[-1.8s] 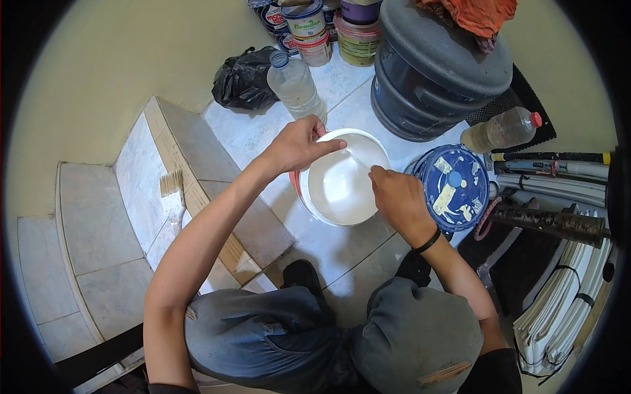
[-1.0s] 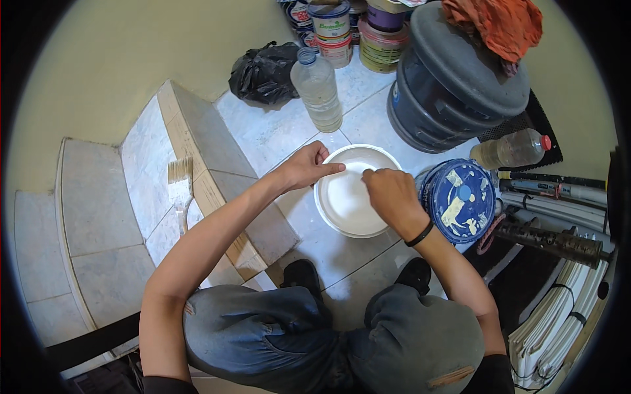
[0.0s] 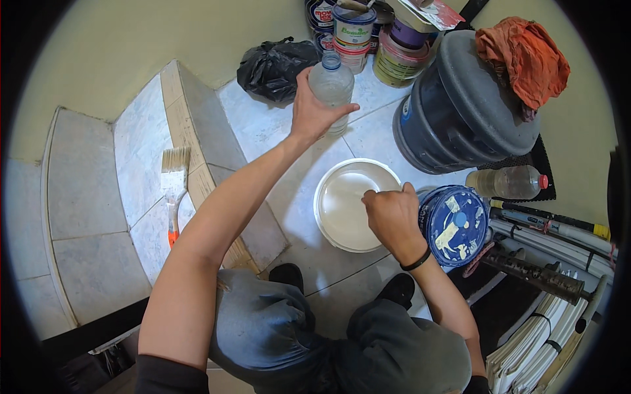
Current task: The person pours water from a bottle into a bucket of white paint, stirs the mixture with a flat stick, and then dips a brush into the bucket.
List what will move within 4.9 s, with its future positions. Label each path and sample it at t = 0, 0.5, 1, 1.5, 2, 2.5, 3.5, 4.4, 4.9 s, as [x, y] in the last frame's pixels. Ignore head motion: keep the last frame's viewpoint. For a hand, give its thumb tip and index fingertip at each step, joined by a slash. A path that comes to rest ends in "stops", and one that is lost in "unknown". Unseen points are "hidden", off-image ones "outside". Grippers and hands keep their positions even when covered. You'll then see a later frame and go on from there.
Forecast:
flat stirring stick: [362, 200] [373, 205] [366, 198] [371, 202] [375, 204] [378, 201] [380, 206] [377, 220] [377, 210]
clear water bottle with blue neck: [331, 91] [321, 108] [303, 149] [306, 141] [313, 140] [311, 138] [323, 137] [398, 104] [382, 112]
left hand: [357, 107]/[316, 70] [326, 134]/[320, 87] [302, 163]/[323, 134] [310, 148]/[330, 138] [319, 148]/[339, 139] [317, 147]/[336, 137] [322, 155]/[339, 121] [414, 125]/[391, 73] [396, 138]/[371, 85]
right hand: [375, 203]/[374, 209] [386, 209]/[385, 214] [385, 209]/[385, 213] [389, 211]/[390, 219] [393, 213]/[394, 220] [398, 211]/[402, 220] [401, 216]/[405, 223] [387, 224]/[388, 227] [386, 214]/[387, 217]

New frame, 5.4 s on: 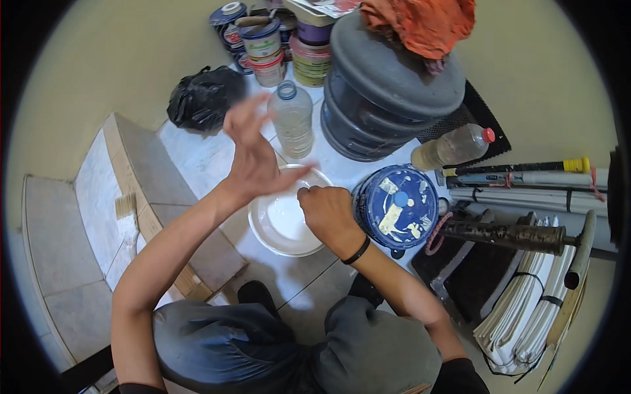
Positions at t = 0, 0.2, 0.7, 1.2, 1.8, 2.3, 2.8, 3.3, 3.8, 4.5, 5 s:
white and orange paint bucket: [289, 212] [289, 212] [289, 212] [289, 212] [289, 212] [289, 212] [289, 212] [290, 212] [262, 203] [259, 198] [257, 198]
flat stirring stick: [308, 217] [306, 219] [301, 224] [300, 225] [299, 225] [297, 223] [301, 225] [305, 226] [269, 225] [286, 179] [269, 215]
clear water bottle with blue neck: [293, 120] [293, 120] [293, 120] [293, 120] [293, 120] [292, 126] [300, 89] stops
blue bottle cap: [400, 199] [403, 201] [361, 124] [288, 89] [289, 89] [288, 94] [300, 48] [297, 43] stops
left hand: [321, 158]/[288, 107] [392, 212]/[404, 189] [352, 137]/[358, 118] [295, 99]/[292, 80] [300, 96]/[284, 73] [298, 103]/[287, 82] [307, 59]/[295, 42] [288, 195]/[261, 186] [269, 179]/[247, 170] [272, 169]/[248, 167] [270, 165]/[246, 165]
right hand: [303, 200]/[306, 201] [309, 215]/[309, 192] [314, 233]/[315, 231] [312, 231]/[315, 232] [312, 229]/[314, 232] [312, 229]/[313, 232] [315, 230]/[316, 232] [320, 230]/[321, 231] [289, 233]/[296, 237] [306, 193]/[307, 196] [287, 217]/[292, 219]

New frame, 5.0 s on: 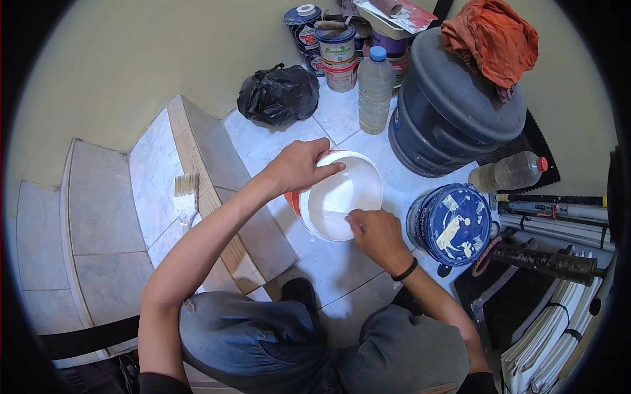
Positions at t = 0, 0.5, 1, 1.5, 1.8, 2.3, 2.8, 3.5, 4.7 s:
flat stirring stick: [335, 215] [359, 183] [357, 183] [340, 218] [363, 188] [346, 212] [361, 211] [353, 169] [332, 191]
left hand: [345, 167]/[320, 163] [352, 165]/[328, 161] [355, 167]/[333, 161] [353, 165]/[332, 161] [354, 164]/[332, 161] [354, 165]/[328, 162] [355, 165]/[328, 163] [342, 156]/[313, 156] [336, 153]/[311, 153]
right hand: [352, 219]/[356, 222] [375, 199]/[377, 202] [367, 186]/[369, 189] [354, 223]/[356, 227] [374, 191]/[379, 195] [359, 219]/[365, 224] [372, 216]/[374, 218] [366, 176]/[366, 178] [339, 208]/[341, 211]

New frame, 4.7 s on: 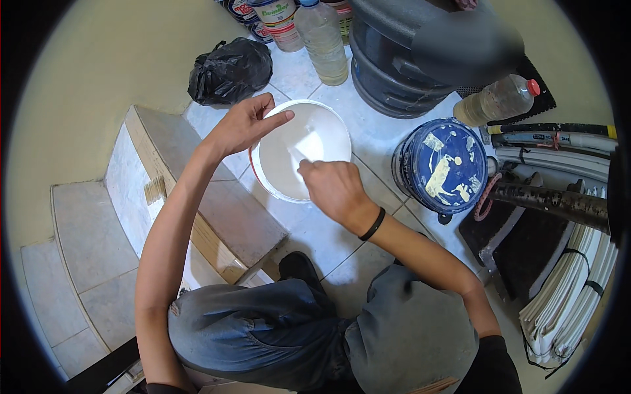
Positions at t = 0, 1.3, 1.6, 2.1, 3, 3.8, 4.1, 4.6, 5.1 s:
flat stirring stick: [298, 156] [335, 149] [312, 167] [315, 180] [312, 183] [313, 170] [310, 164] [301, 134] [286, 173]
left hand: [289, 115]/[263, 122] [318, 124]/[283, 128] [318, 124]/[290, 127] [316, 124]/[289, 126] [316, 123]/[289, 125] [310, 120]/[286, 121] [297, 114]/[275, 114] [289, 113]/[262, 118] [275, 113]/[254, 121]
right hand: [309, 173]/[313, 175] [349, 160]/[352, 157] [329, 167]/[333, 168] [333, 186]/[340, 188] [331, 189]/[336, 189] [334, 172]/[339, 171] [331, 163]/[332, 158] [318, 129]/[323, 130] [299, 165]/[301, 165]

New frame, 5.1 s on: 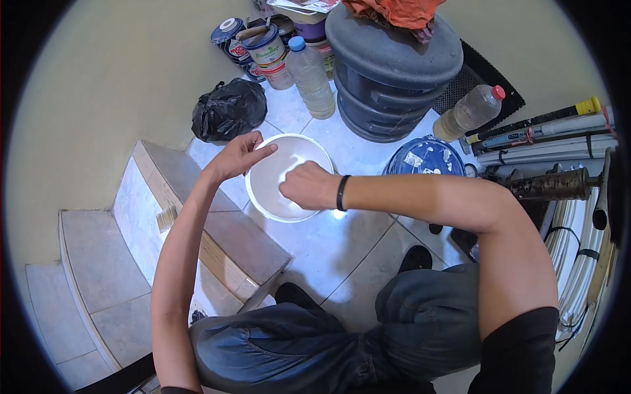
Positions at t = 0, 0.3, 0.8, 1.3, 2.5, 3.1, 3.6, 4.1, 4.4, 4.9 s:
flat stirring stick: [287, 200] [277, 175] [298, 162] [278, 181] [295, 169] [311, 180] [305, 193] [308, 190] [299, 166] [307, 188]
left hand: [274, 147]/[256, 154] [273, 143]/[254, 152] [280, 140]/[258, 149] [281, 139]/[259, 148] [290, 140]/[266, 150] [300, 143]/[272, 150] stops
right hand: [298, 192]/[300, 192] [290, 168]/[293, 170] [312, 170]/[313, 170] [290, 178]/[292, 175] [311, 162]/[316, 163] [325, 170]/[326, 167] [318, 183]/[321, 179] [321, 182]/[322, 180] [312, 157]/[316, 156] [324, 179]/[326, 178]

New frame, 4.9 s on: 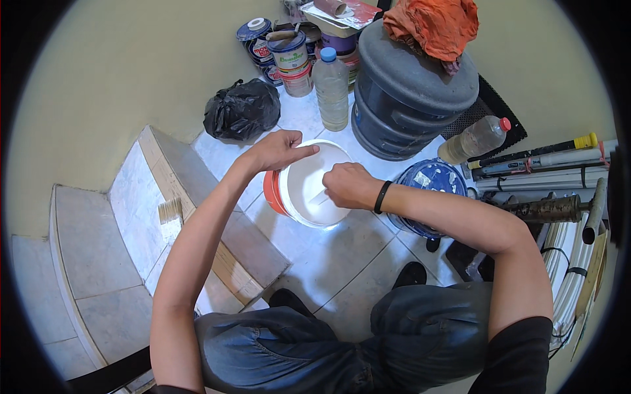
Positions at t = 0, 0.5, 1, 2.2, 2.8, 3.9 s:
flat stirring stick: [317, 197] [322, 193] [322, 175] hidden hidden [324, 192]
right hand: [335, 190]/[336, 189] [334, 193]/[336, 191] [333, 170]/[336, 170] [332, 183]/[335, 179] [335, 186]/[336, 184] [335, 192]/[337, 189]

